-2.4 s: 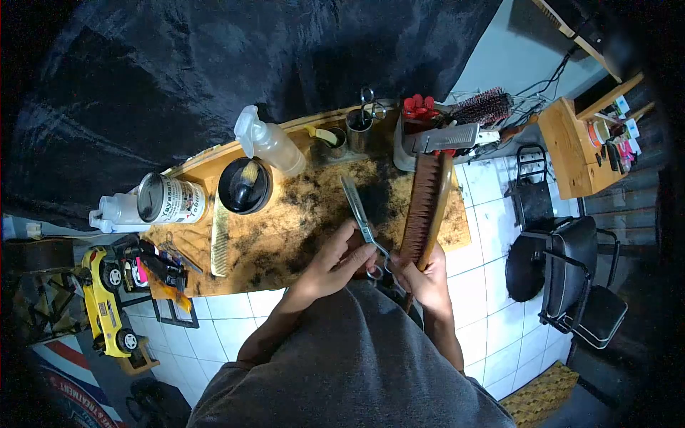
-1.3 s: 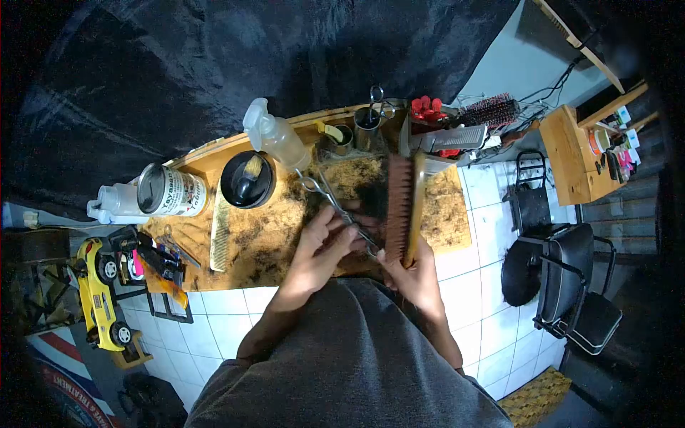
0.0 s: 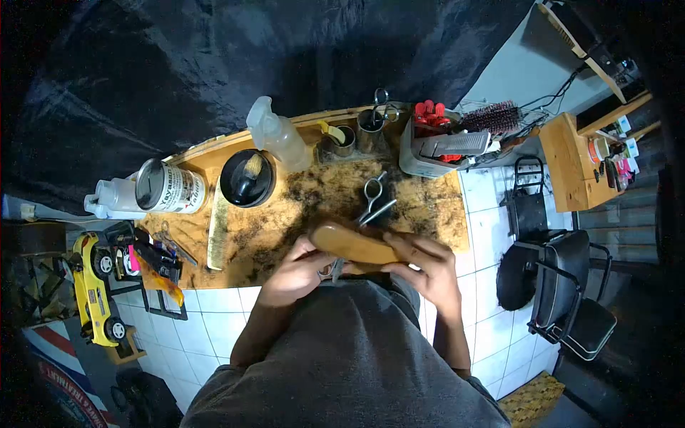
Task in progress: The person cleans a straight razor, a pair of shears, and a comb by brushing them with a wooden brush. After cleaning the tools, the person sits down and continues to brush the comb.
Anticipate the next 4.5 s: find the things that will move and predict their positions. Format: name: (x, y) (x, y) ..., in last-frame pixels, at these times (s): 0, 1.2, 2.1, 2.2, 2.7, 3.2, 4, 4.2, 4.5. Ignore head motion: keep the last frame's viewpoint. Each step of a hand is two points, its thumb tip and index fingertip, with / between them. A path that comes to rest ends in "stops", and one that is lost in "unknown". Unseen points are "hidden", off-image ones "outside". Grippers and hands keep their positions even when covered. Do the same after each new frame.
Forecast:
silver thinning shears: (360, 220) (341, 218) (339, 218) (342, 235) (347, 225) (356, 224) (339, 223) (328, 230) (335, 244)
wooden brush: (362, 245) (364, 258) (376, 265) (395, 232) (380, 251) (377, 253) (387, 210) (356, 285) (366, 237)
left hand: (336, 250)/(351, 231) (280, 200)/(347, 206) (325, 226)/(336, 203) (330, 230)/(339, 219) (343, 240)/(356, 220) (353, 271)/(371, 231) (299, 206)/(351, 200) (284, 196)/(340, 188) (296, 199)/(349, 196)
right hand: (389, 271)/(393, 238) (385, 286)/(389, 254) (401, 290)/(398, 259) (407, 267)/(412, 234) (403, 275)/(404, 245) (402, 275)/(404, 244) (405, 248)/(412, 230) (388, 295)/(386, 266) (391, 271)/(395, 248)

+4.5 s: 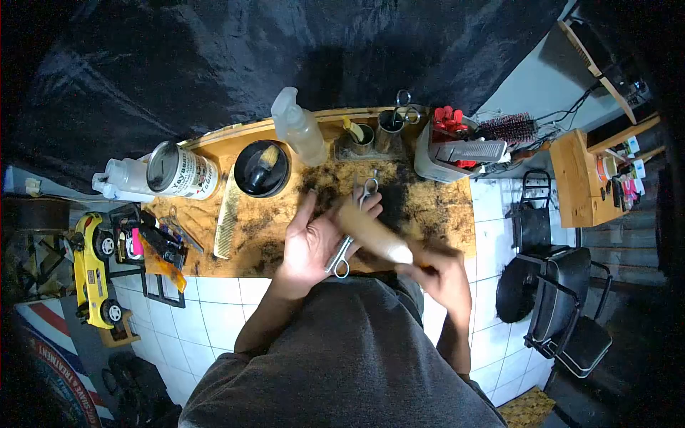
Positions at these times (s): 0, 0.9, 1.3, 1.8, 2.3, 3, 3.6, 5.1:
silver thinning shears: (348, 240) (348, 227) (354, 231) (352, 242) (357, 248) (358, 242) (354, 260) (289, 254)
wooden brush: (379, 235) (371, 260) (399, 209) (411, 201) (406, 210) (391, 235) (409, 215) (363, 240)
left hand: (313, 192)/(364, 193) (293, 187)/(363, 190) (305, 193)/(364, 197) (324, 201)/(369, 207) (346, 217)/(379, 216) (363, 246)/(370, 213) (355, 274)/(362, 232) (278, 281)/(308, 245)
right hand: (400, 271)/(406, 248) (401, 288)/(402, 262) (415, 243)/(426, 226) (414, 247)/(424, 226) (416, 255)/(424, 229) (409, 270)/(417, 240) (418, 256)/(430, 233) (351, 280)/(378, 257)

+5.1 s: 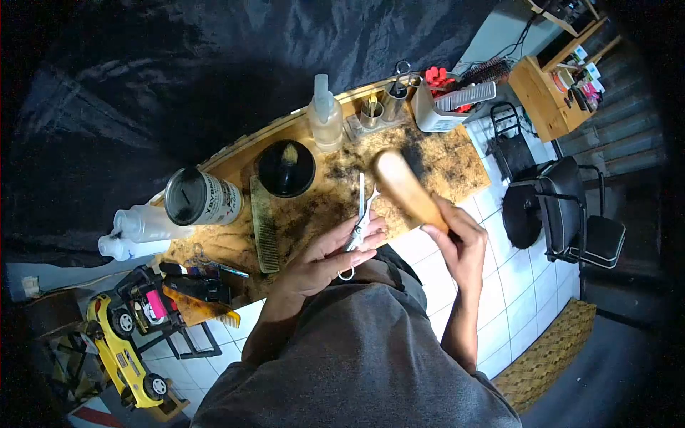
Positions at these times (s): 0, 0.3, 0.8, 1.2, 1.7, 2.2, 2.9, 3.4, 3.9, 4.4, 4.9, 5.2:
silver thinning shears: (360, 228) (351, 202) (360, 222) (342, 218) (355, 239) (353, 235) (350, 233) (330, 250) (310, 273) (304, 288) (369, 303) (408, 268)
wooden brush: (412, 195) (387, 240) (393, 224) (419, 190) (382, 190) (370, 199) stops
left hand: (361, 257)/(372, 214) (316, 204)/(359, 198) (317, 201)/(371, 198) (317, 222)/(350, 198) (325, 265)/(361, 217) (352, 238)/(365, 221) (348, 238)/(356, 229) (227, 220)/(298, 187) (218, 236)/(287, 207) (223, 242)/(290, 222) (307, 201)/(384, 209) (379, 171)/(435, 178)
right hand: (423, 227)/(437, 198) (403, 269)/(408, 238) (408, 263)/(415, 233) (428, 229)/(438, 202) (399, 228)/(391, 204) (417, 219)/(424, 199) (354, 267)/(362, 226) (349, 269)/(344, 248) (327, 285)/(325, 259) (322, 303)/(320, 282) (428, 346)/(362, 332) (431, 325)/(411, 305)

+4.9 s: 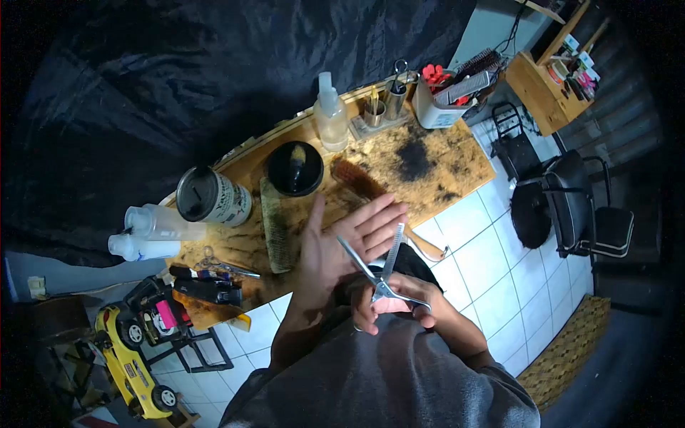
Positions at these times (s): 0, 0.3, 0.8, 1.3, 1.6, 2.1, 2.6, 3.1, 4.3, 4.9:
silver thinning shears: (381, 286) (420, 254) (482, 194) (504, 159) (500, 165) (471, 200) (441, 219) (429, 218) (411, 187) (408, 194)
left hand: (316, 192)/(391, 197) (384, 160)/(439, 165) (470, 158)/(470, 156) (472, 145)/(470, 136) (460, 143)/(460, 140) (408, 153)/(425, 158) (353, 154)/(424, 140) (367, 175)/(397, 161) (339, 169)/(358, 162) (357, 176)/(362, 165)
right hand: (445, 325)/(375, 319) (447, 311)/(425, 291) (534, 198)/(501, 228) (535, 142)/(522, 194) (516, 145)/(518, 196) (516, 194)/(493, 230) (491, 252)/(460, 258) (497, 226)/(438, 262) (468, 216)/(429, 219) (478, 191)/(421, 239)

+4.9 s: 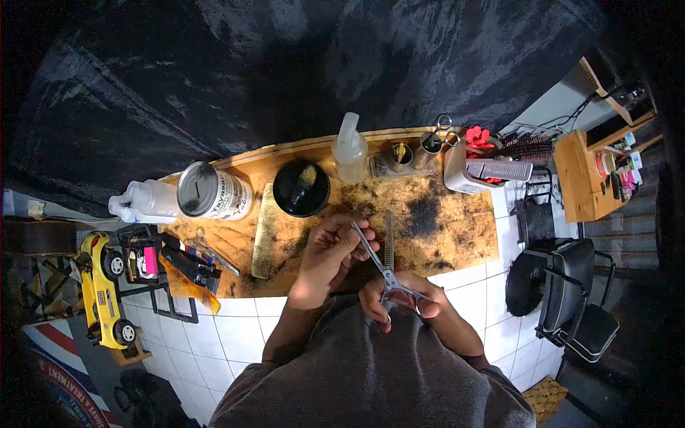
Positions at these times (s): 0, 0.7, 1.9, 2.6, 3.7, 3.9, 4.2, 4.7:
silver thinning shears: (389, 277) (397, 282) (380, 272) (391, 240) (405, 232) (424, 225) (454, 202) (445, 138)
left hand: (351, 233)/(361, 221) (366, 233)/(383, 238) (318, 205)/(361, 207) (300, 207)/(363, 198) (396, 217)/(401, 214) (397, 207)/(405, 205) (415, 206)/(426, 205) (424, 198)/(432, 195)
right hand: (452, 309)/(385, 317) (466, 282)/(404, 328) (374, 320)/(371, 296) (405, 246)/(407, 230) (448, 274)/(449, 232) (449, 255)/(462, 214) (462, 210)/(469, 191) (449, 154)/(454, 146)

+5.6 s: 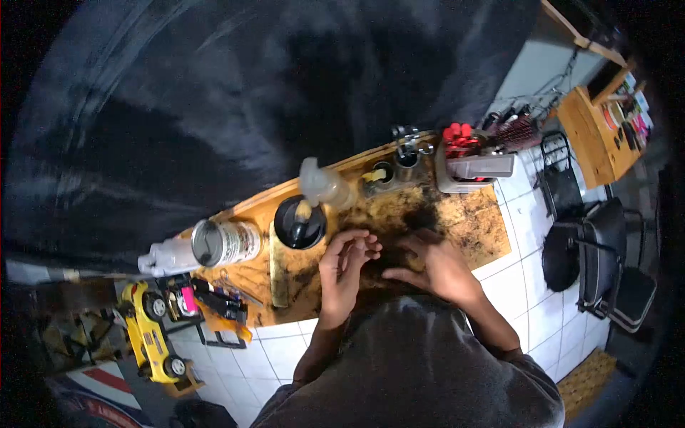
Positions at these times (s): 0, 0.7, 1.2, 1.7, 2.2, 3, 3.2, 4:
wooden brush: (380, 276) (341, 276) (269, 278) (280, 280) (299, 299) (378, 310) (436, 277) (514, 299)
cream comb: (278, 272) (278, 272) (278, 272) (279, 271) (272, 285) (371, 307) (390, 316) (463, 347)
left hand: (358, 243)/(365, 234) (277, 299)/(270, 289) (267, 305)/(258, 292) (267, 295)/(264, 285) (258, 308)/(261, 303) (355, 334)/(363, 328) (376, 349)/(384, 337) (452, 362)/(454, 358)
right hand: (389, 273)/(401, 242) (371, 299)/(373, 269) (290, 308)/(283, 289) (295, 314)/(283, 285) (312, 325)/(310, 293) (413, 327)/(410, 318) (457, 296)/(456, 283) (505, 323)/(502, 314)

